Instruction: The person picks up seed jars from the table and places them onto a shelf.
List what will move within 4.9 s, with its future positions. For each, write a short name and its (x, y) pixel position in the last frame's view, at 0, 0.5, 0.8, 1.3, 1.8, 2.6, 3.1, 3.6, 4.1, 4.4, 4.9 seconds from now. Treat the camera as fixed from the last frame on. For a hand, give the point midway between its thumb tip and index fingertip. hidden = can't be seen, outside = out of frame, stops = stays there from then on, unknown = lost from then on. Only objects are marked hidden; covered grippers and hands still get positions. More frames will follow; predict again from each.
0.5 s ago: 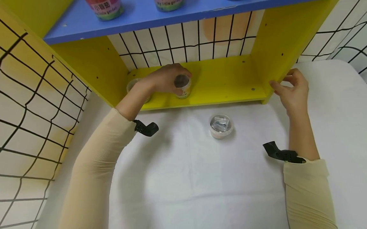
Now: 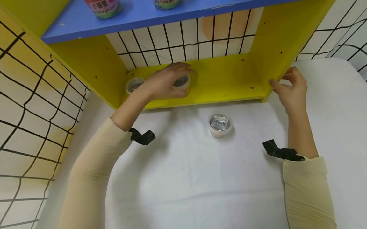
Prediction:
small seed jar with clear lid: (220, 125) (220, 125) (220, 125) (220, 125) (223, 124) (224, 125) (223, 111) (224, 83) (226, 79) stops
left hand: (193, 84) (197, 110) (204, 114) (230, 123) (233, 128) (231, 127) (232, 115) (232, 86) (235, 80) stops

